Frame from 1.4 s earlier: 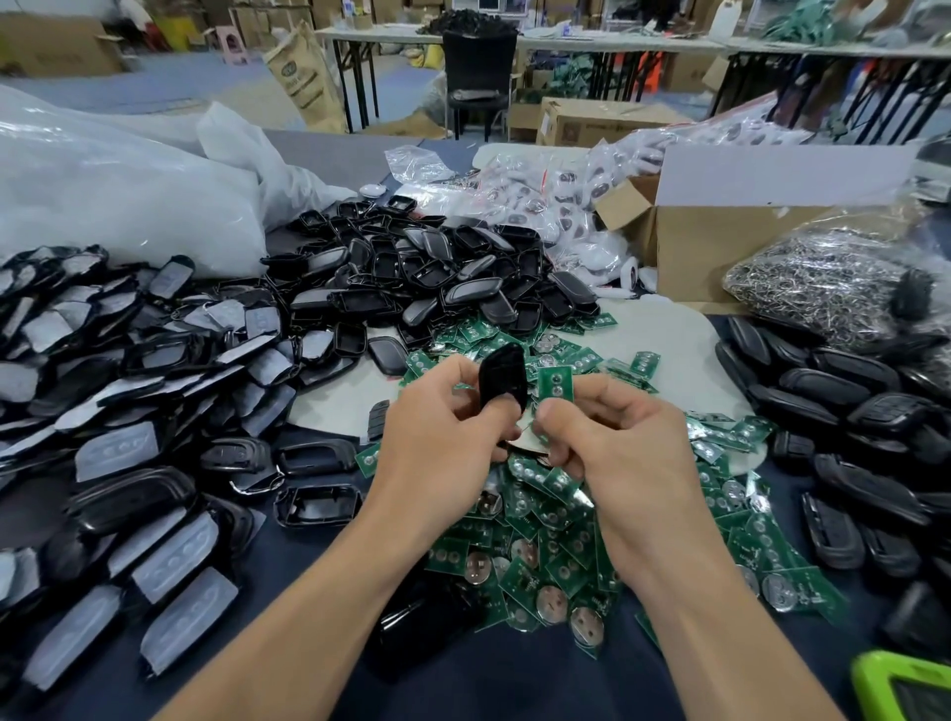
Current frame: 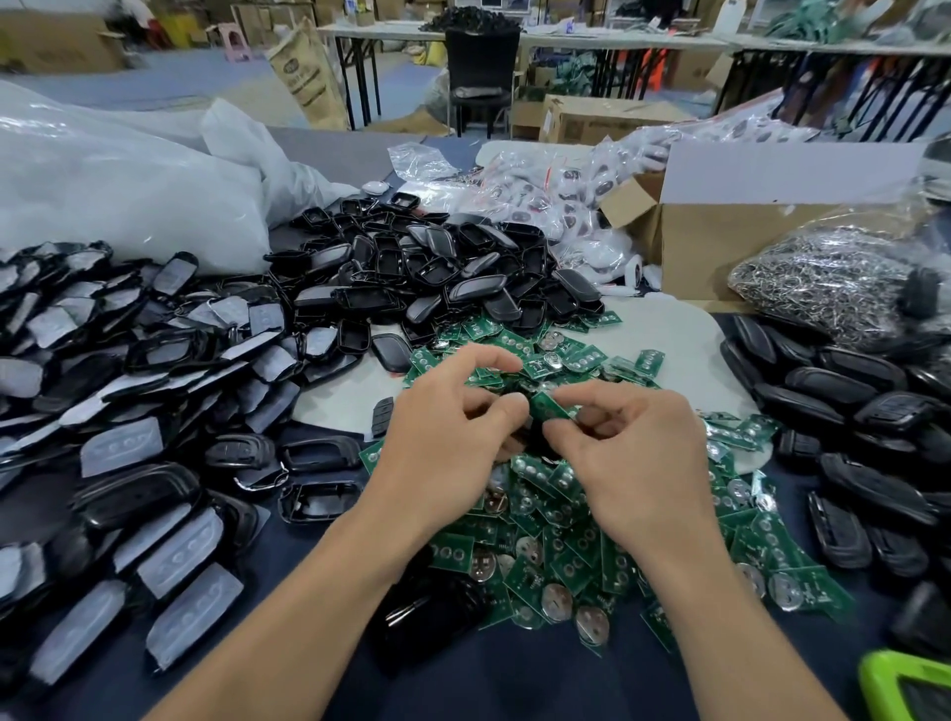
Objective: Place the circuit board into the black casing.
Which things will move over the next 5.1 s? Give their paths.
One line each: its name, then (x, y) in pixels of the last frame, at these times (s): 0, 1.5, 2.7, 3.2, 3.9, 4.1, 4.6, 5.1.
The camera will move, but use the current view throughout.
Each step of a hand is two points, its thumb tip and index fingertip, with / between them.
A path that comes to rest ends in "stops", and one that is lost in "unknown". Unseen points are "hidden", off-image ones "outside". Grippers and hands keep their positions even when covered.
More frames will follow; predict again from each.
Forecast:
black key fob casing: (523, 416) (524, 403) (514, 397) (528, 403) (357, 320) (261, 315) (268, 319) (212, 307)
green circuit board: (547, 406) (541, 416) (523, 400) (532, 400) (355, 308) (251, 298) (258, 299) (204, 290)
left hand: (517, 396)/(526, 375) (526, 409)/(538, 387) (513, 408)/(518, 393) (524, 410)/(540, 416) (378, 329)/(373, 312) (274, 318)/(261, 311) (282, 328)/(266, 304) (241, 314)/(216, 292)
right hand: (538, 422)/(538, 396) (551, 411)/(557, 414) (531, 411)/(527, 380) (535, 407)/(538, 372) (484, 432)/(466, 409) (385, 446)/(356, 437) (366, 443)/(334, 412) (291, 468)/(258, 462)

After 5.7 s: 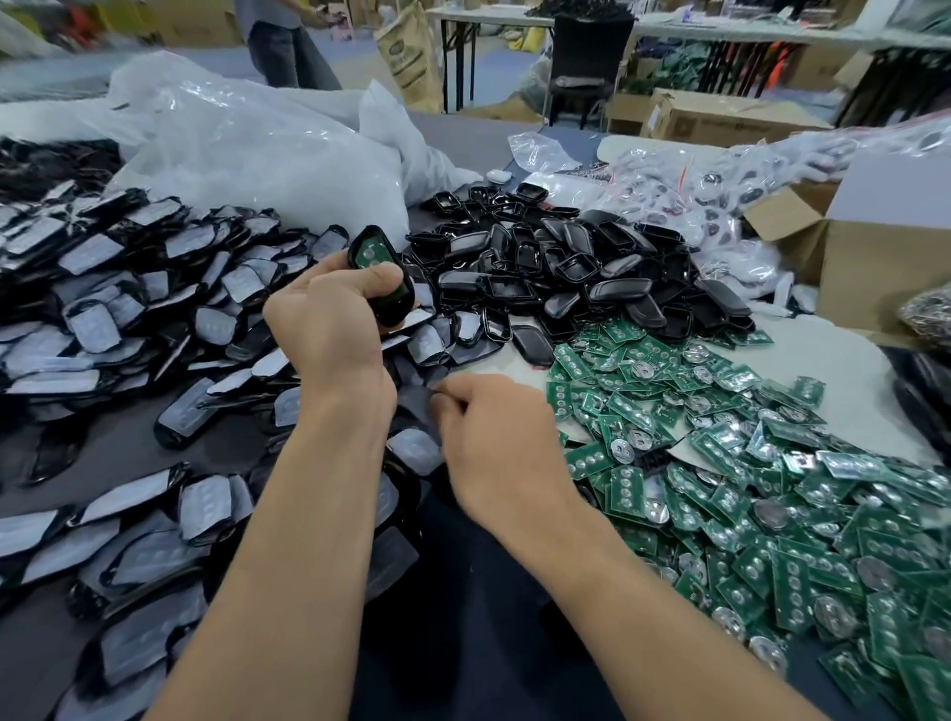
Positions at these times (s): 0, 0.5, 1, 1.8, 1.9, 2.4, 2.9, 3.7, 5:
black key fob casing: (380, 274) (613, 369) (635, 392) (619, 381) (621, 380) (657, 422) (600, 381) (628, 384) (667, 419)
green circuit board: (376, 256) (616, 359) (636, 385) (620, 375) (623, 374) (655, 426) (601, 375) (626, 387) (665, 422)
black cover with grey button pad: (431, 404) (684, 420) (688, 415) (686, 424) (688, 425) (741, 397) (688, 397) (700, 370) (725, 393)
left hand: (396, 280)/(380, 261) (639, 377)/(632, 362) (653, 427)/(671, 405) (660, 394)/(655, 410) (673, 396)/(667, 400) (702, 445)/(724, 416) (656, 396)/(646, 399) (665, 385)/(700, 385) (727, 440)/(745, 406)
right hand: (441, 402)/(454, 437) (690, 420)/(671, 419) (694, 418)/(674, 419) (702, 438)/(671, 408) (705, 440)/(670, 404) (727, 420)/(706, 390) (715, 411)/(717, 399) (709, 404)/(696, 396) (739, 411)/(766, 406)

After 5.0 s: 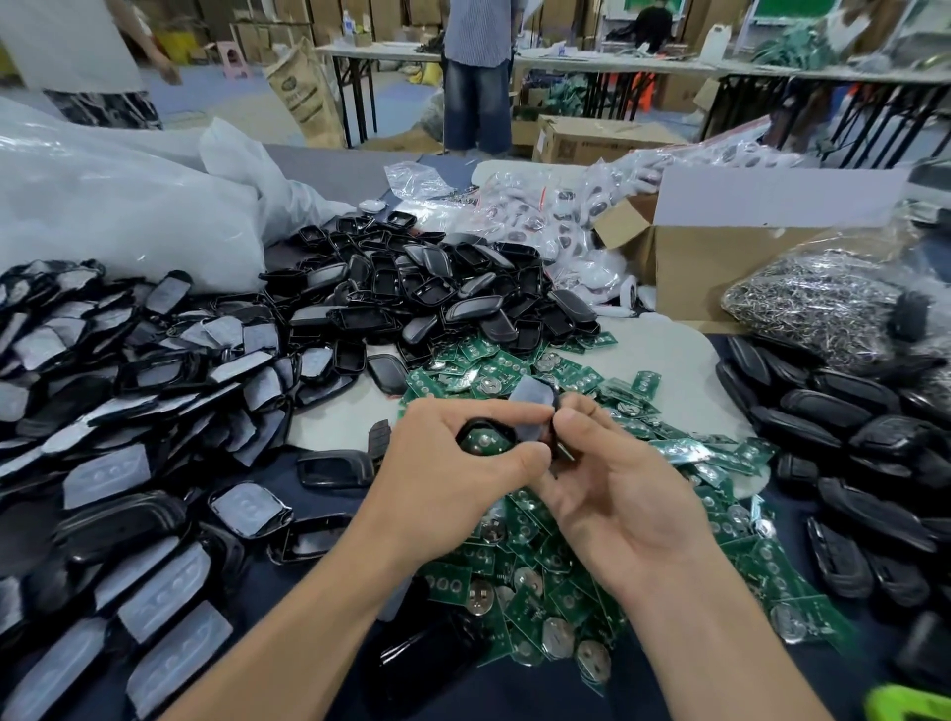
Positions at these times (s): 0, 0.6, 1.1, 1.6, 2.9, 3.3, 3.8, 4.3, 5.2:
black key fob casing: (486, 437) (448, 411) (446, 405) (450, 409) (443, 409) (446, 411) (433, 402) (432, 413) (478, 413)
green circuit board: (484, 440) (448, 413) (446, 406) (450, 411) (443, 410) (446, 412) (431, 402) (450, 404) (479, 407)
black cover with grey button pad: (532, 404) (514, 436) (514, 431) (514, 440) (508, 449) (507, 450) (495, 455) (508, 431) (502, 415)
left hand: (540, 449)/(554, 414) (505, 420)/(481, 442) (503, 404)/(491, 426) (513, 421)/(504, 405) (494, 412)/(485, 424) (496, 409)/(485, 423) (502, 423)/(493, 426) (470, 357)/(487, 381) (480, 420)/(504, 365)
right hand: (544, 420)/(562, 412) (514, 442)/(533, 423) (531, 441)/(520, 391) (521, 447)/(505, 406) (504, 442)/(494, 433) (501, 450)/(491, 433) (511, 465)/(464, 419) (510, 438)/(479, 414) (490, 447)/(493, 401)

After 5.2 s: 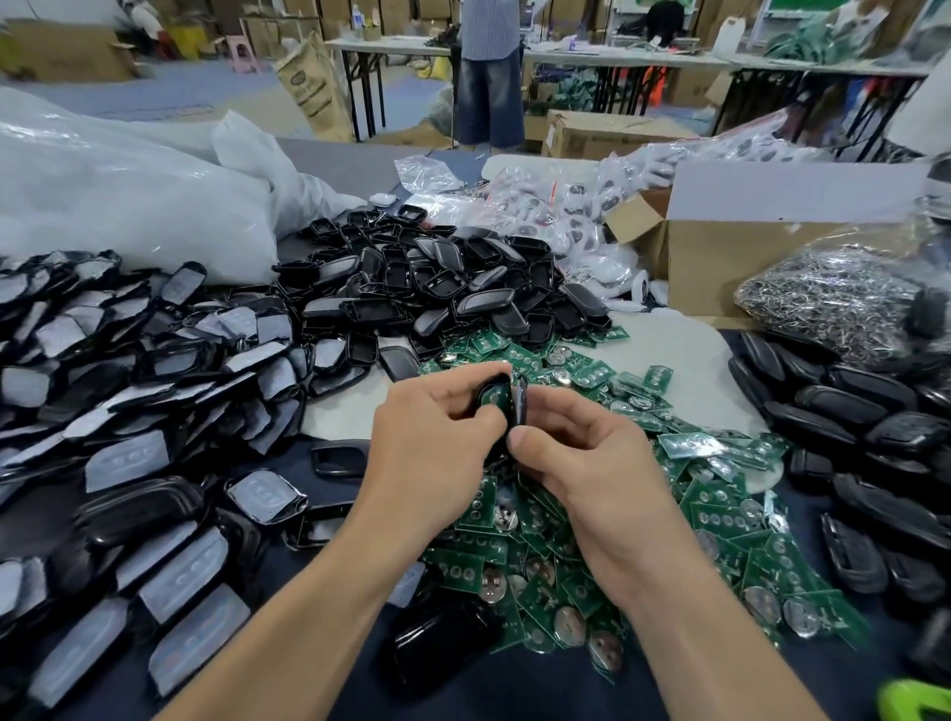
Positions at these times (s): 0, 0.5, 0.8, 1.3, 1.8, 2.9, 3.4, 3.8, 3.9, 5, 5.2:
black key fob casing: (492, 404) (516, 411) (512, 411) (514, 421) (520, 429) (522, 426) (516, 445) (511, 446) (513, 446) (513, 436) (514, 436)
black cover with grey button pad: (517, 407) (528, 411) (521, 411) (522, 421) (526, 428) (528, 426) (522, 447) (517, 446) (519, 446) (517, 433) (519, 433)
left hand: (494, 412)/(519, 357) (504, 412)/(530, 379) (515, 425)/(518, 378) (512, 438)/(519, 393) (517, 450)/(536, 414) (527, 442)/(545, 408) (510, 410)/(525, 401) (491, 411)/(507, 407) (497, 407)/(510, 411) (505, 415)/(526, 407) (513, 423)/(530, 413)
right hand: (504, 439)/(507, 393) (505, 441)/(523, 396) (501, 448)/(513, 408) (497, 455)/(504, 407) (501, 470)/(506, 416) (495, 459)/(507, 416) (488, 467)/(504, 388) (483, 472)/(491, 385) (488, 470)/(489, 392) (507, 434)/(507, 415) (511, 440)/(511, 419)

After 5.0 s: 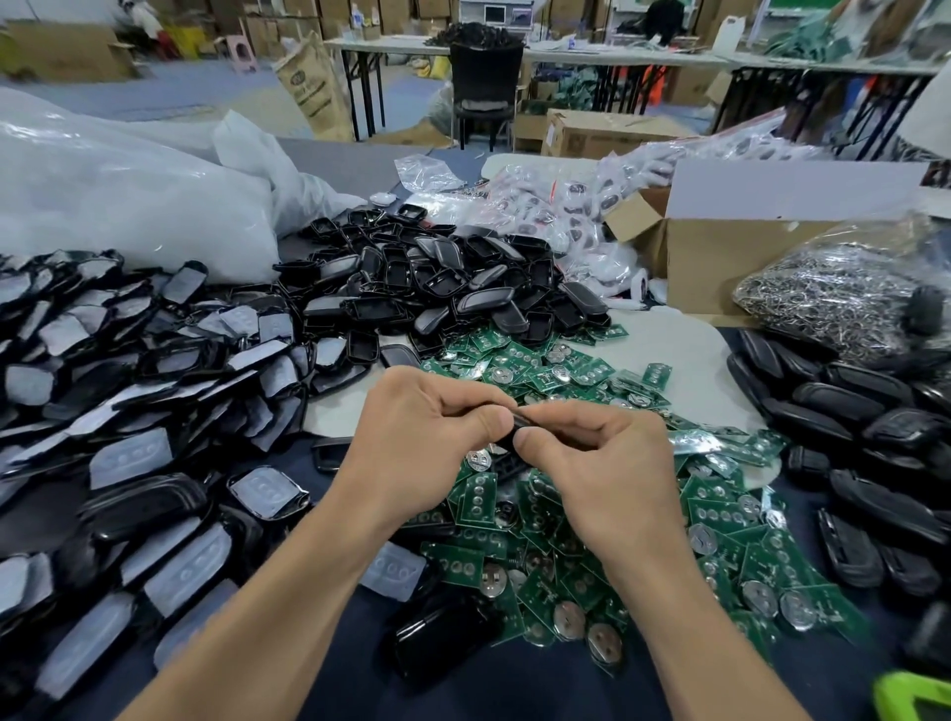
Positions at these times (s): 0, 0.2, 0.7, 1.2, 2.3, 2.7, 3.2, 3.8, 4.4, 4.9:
black key fob casing: (513, 431) (514, 431) (505, 433) (521, 409) (528, 399) (523, 410) (527, 410) hidden hidden hidden
black cover with grey button pad: (517, 428) (518, 428) (510, 430) (524, 406) (530, 396) (526, 407) (530, 407) hidden hidden hidden
black key fob casing: (398, 358) (398, 358) (398, 358) (398, 358) (398, 358) (398, 358) (398, 358) (405, 365) (406, 377) (392, 384)
green circuit board: hidden hidden hidden hidden hidden hidden hidden hidden (488, 436) (518, 431)
left hand: (504, 411)/(525, 403) (513, 418)/(529, 408) (501, 397)/(519, 403) (511, 401)/(525, 380) (508, 389)/(527, 390) (503, 396)/(521, 380) (510, 402)/(529, 389) (388, 363)/(416, 347) (394, 389)/(409, 337) (387, 382)/(393, 353)
right hand: (507, 429)/(507, 410) (510, 435)/(511, 414) (504, 432)/(511, 424) (529, 416)/(525, 407) (520, 419)/(523, 420) (510, 441)/(513, 419) (519, 440)/(511, 419) (508, 442)/(505, 389) (500, 435)/(482, 414) (529, 412)/(518, 412)

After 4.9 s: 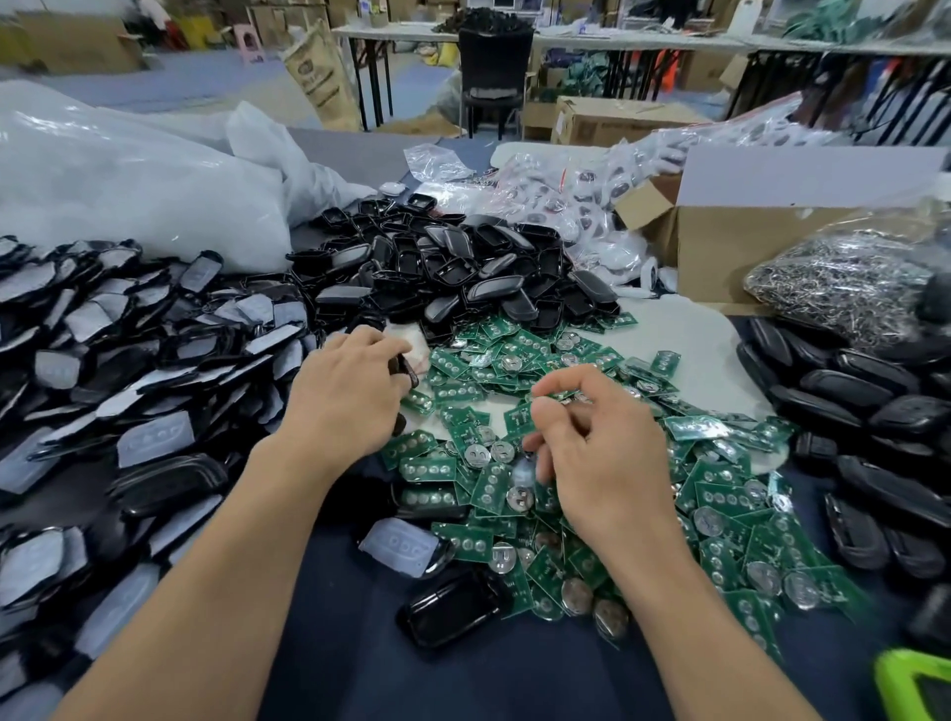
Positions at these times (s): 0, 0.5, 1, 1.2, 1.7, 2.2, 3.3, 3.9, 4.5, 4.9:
black key fob casing: (404, 370) (400, 378) (504, 367) (521, 380) (516, 382) (515, 384) (528, 385) (537, 393) (546, 401) (542, 406)
green circuit board: (529, 415) (531, 401) (552, 390) (545, 382) (544, 394) (531, 397) (540, 406) (531, 412) stops
left hand: (400, 368)/(405, 341) (396, 375)/(388, 355) (480, 344)/(519, 371) (501, 359)/(546, 392) (494, 415)/(527, 395) (490, 411)/(516, 401) (506, 410)/(533, 387) (523, 422)/(528, 405) (527, 428)/(531, 425) (530, 437)/(537, 445)
right hand: (539, 397)/(529, 397) (541, 419)/(538, 388) (553, 404)/(560, 368) (545, 398)/(558, 373) (544, 407)/(557, 383) (537, 405)/(539, 382) (557, 375)/(558, 411) (540, 392)/(545, 408) (533, 386)/(570, 386) (541, 398)/(545, 431)

